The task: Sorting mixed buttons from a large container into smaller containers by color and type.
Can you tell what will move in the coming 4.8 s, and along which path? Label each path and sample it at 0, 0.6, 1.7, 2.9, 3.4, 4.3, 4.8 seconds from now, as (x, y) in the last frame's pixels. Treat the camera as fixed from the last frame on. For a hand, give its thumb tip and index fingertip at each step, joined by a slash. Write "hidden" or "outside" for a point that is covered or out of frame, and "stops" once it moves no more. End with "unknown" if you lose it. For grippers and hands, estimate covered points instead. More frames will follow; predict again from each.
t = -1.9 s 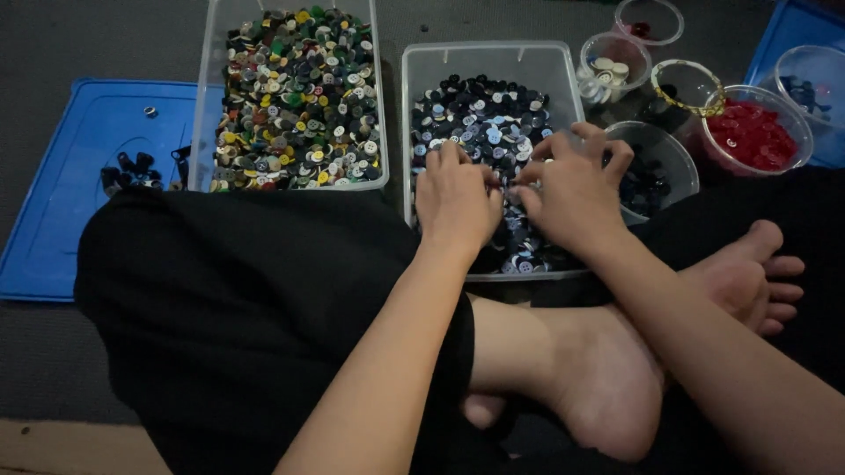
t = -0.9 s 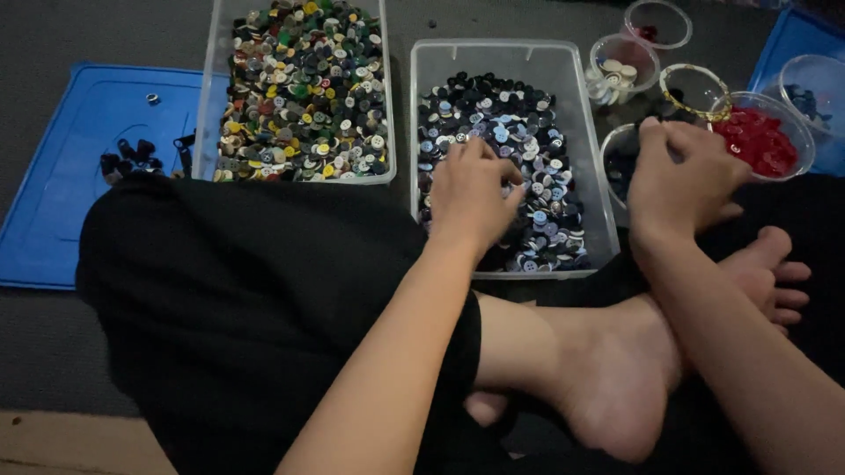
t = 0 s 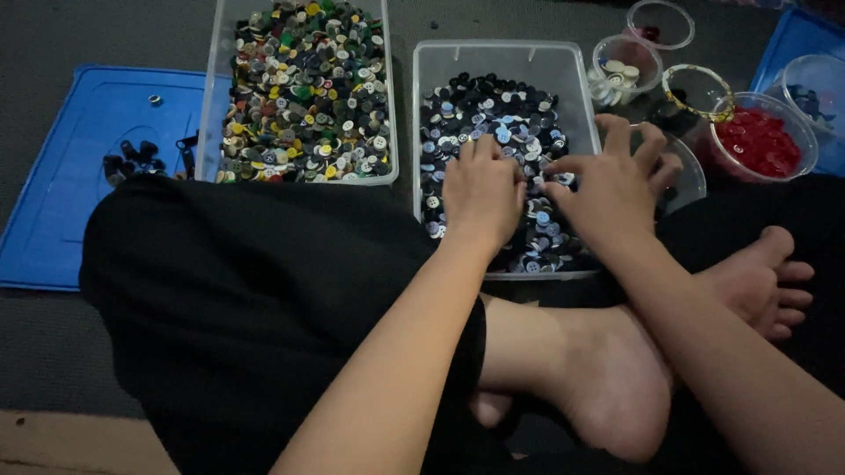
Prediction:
small dark button: hidden hidden hidden hidden (555, 164) (591, 127) hidden
left hand: (519, 186)/(513, 186) (537, 168)/(531, 165) (519, 180)/(514, 178) (541, 195)/(532, 184) (549, 163)/(539, 160) (542, 160)/(534, 157) (524, 152)/(518, 156)
right hand: (555, 185)/(555, 172) (550, 155)/(553, 154) (547, 190)/(552, 186) (665, 138)/(685, 152) (601, 140)/(602, 133) (603, 130)/(604, 137) (653, 148)/(661, 161)

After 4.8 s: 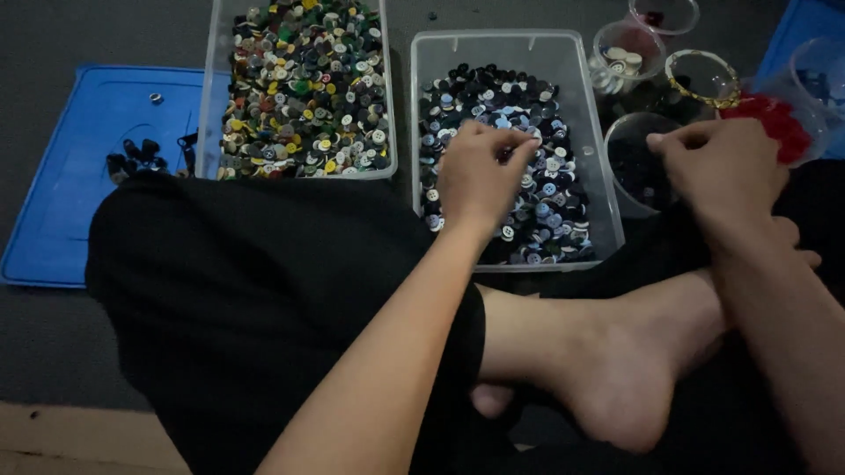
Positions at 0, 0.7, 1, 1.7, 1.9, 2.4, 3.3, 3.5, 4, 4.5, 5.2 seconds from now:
small dark button: hidden hidden hidden (564, 141) (582, 124) hidden hidden hidden hidden hidden hidden
small dark button: hidden hidden hidden hidden hidden hidden (562, 149) (605, 125) hidden hidden hidden
left hand: (533, 144)/(526, 148) (562, 172)/(566, 160) (553, 172)/(552, 164) (559, 154)/(563, 137) (551, 146)/(545, 120) (535, 176)/(543, 168) (557, 154)/(544, 162) (540, 143)/(530, 156) (515, 143)/(513, 127) (509, 153)/(498, 147) (463, 125)/(489, 143)
right hand: (664, 138)/(673, 152) (624, 137)/(621, 128) (624, 137)/(617, 126) (568, 145)/(569, 130) (587, 132)/(590, 115) (678, 128)/(678, 127) (568, 151)/(573, 146) (613, 123)/(612, 138) (660, 133)/(663, 168) (575, 134)/(562, 102) (531, 110)/(506, 127)

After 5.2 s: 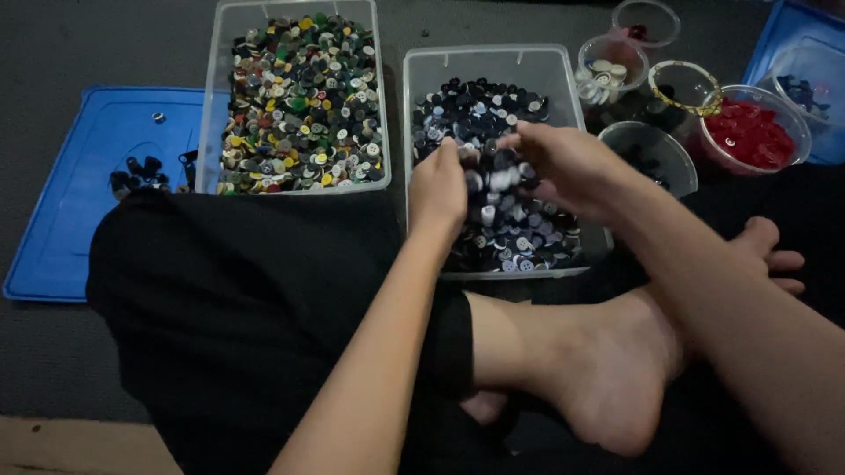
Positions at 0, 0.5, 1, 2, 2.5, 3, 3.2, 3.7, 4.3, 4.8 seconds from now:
left hand: (452, 142)/(479, 158) (481, 187)/(487, 182) (491, 194)/(495, 188) (504, 215)/(501, 202) (500, 189)/(492, 191) (506, 174)/(498, 180) (505, 170)/(495, 179) (519, 163)/(520, 174) (506, 210)/(501, 197) (496, 195)/(491, 196)
right hand: (517, 126)/(494, 143) (526, 206)/(522, 181) (530, 202)/(519, 194) (634, 143)/(643, 138) (548, 214)/(543, 206) (554, 146)/(565, 154) (633, 121)/(642, 129) (538, 181)/(544, 144) (551, 189)/(544, 166) (535, 192)/(528, 188)

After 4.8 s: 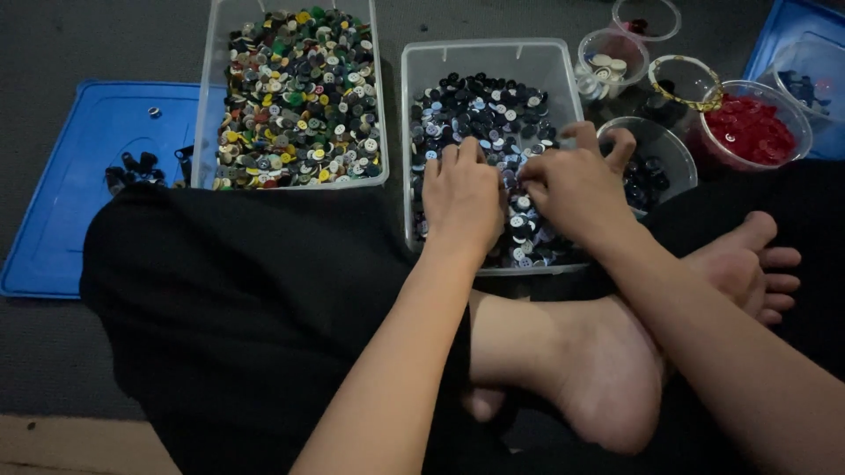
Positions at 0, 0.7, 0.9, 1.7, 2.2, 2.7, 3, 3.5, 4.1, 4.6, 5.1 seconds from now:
black button: hidden (537, 138) (527, 143) (518, 150) (633, 120) hidden hidden hidden hidden hidden hidden
small dark button: hidden hidden hidden hidden hidden hidden (501, 142) (572, 132) hidden hidden hidden
left hand: (497, 188)/(492, 189) (510, 143)/(502, 167) (510, 146)/(506, 170) (515, 150)/(514, 139) (500, 186)/(494, 170) (496, 175)/(491, 173) (490, 153)/(492, 143) (514, 161)/(520, 127) (497, 173)/(487, 169) (498, 153)/(485, 160) (510, 132)/(518, 129)
right hand: (536, 185)/(529, 182) (547, 138)/(541, 137) (541, 141)/(536, 138) (530, 160)/(521, 146) (652, 115)/(652, 109) (644, 146)/(637, 136) (618, 134)/(623, 123) (582, 133)/(583, 123) (533, 163)/(525, 143) (517, 158)/(517, 150) (525, 144)/(524, 126)

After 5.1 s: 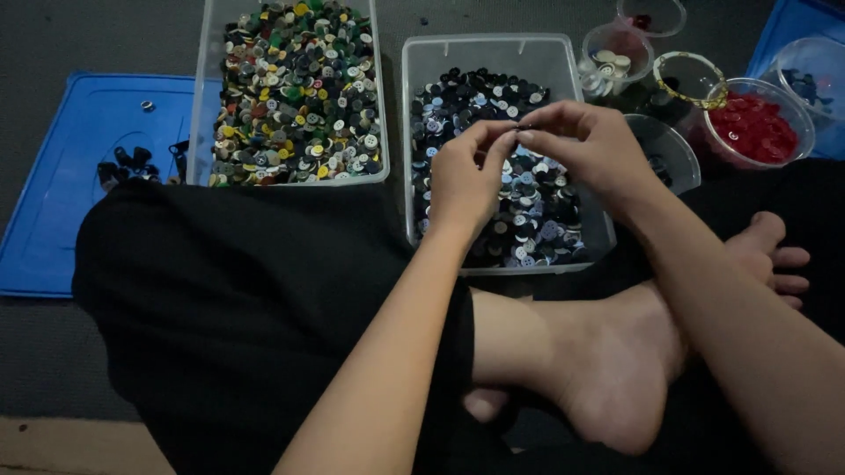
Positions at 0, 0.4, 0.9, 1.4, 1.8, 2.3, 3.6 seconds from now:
small dark button: (519, 127) (542, 115) (639, 137) hidden hidden hidden hidden
left hand: (511, 134)/(518, 131) (499, 136)/(491, 123) (580, 152)/(595, 135) (502, 177)/(520, 159) (518, 199)/(516, 186) (519, 198)/(518, 186) (518, 171)/(507, 175)
right hand: (526, 146)/(524, 128) (538, 126)/(539, 121) (648, 137)/(656, 140) (643, 139)/(640, 124) (559, 216)/(549, 191) (572, 163)/(572, 155) (567, 211)/(574, 198)

